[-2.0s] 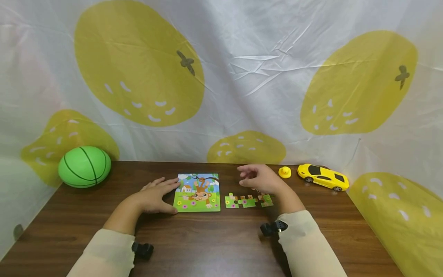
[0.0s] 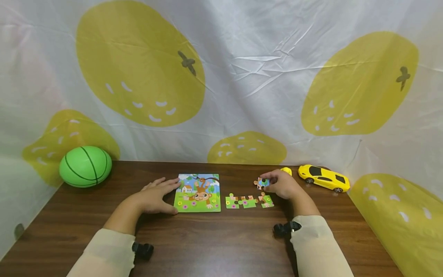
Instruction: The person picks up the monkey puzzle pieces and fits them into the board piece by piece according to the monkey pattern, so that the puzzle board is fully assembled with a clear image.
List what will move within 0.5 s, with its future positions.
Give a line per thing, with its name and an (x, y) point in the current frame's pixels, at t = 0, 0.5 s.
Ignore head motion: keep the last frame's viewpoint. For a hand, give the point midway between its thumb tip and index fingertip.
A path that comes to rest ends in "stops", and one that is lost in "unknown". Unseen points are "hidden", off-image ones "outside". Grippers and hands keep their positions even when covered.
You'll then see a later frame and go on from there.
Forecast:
right hand: (262, 181) (254, 176)

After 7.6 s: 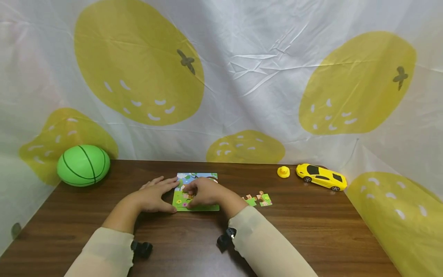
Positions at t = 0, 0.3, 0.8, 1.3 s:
right hand: (189, 196) (189, 197) (188, 197) (197, 189)

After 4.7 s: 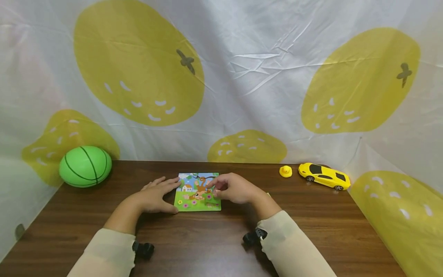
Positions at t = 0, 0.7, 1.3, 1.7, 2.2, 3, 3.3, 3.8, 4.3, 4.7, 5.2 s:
green edge puzzle piece with pink flower: (208, 197) (197, 199) stops
green corner puzzle piece with monkey paw: (266, 200) (266, 200) (266, 200) (266, 200) (266, 200) (266, 200) (266, 200) (266, 199) (263, 200) (247, 195) (220, 196)
right hand: (214, 190) (200, 193) (202, 197) (202, 197) (206, 187) (252, 184) (265, 188) (267, 195) (263, 197) (248, 192) (224, 192)

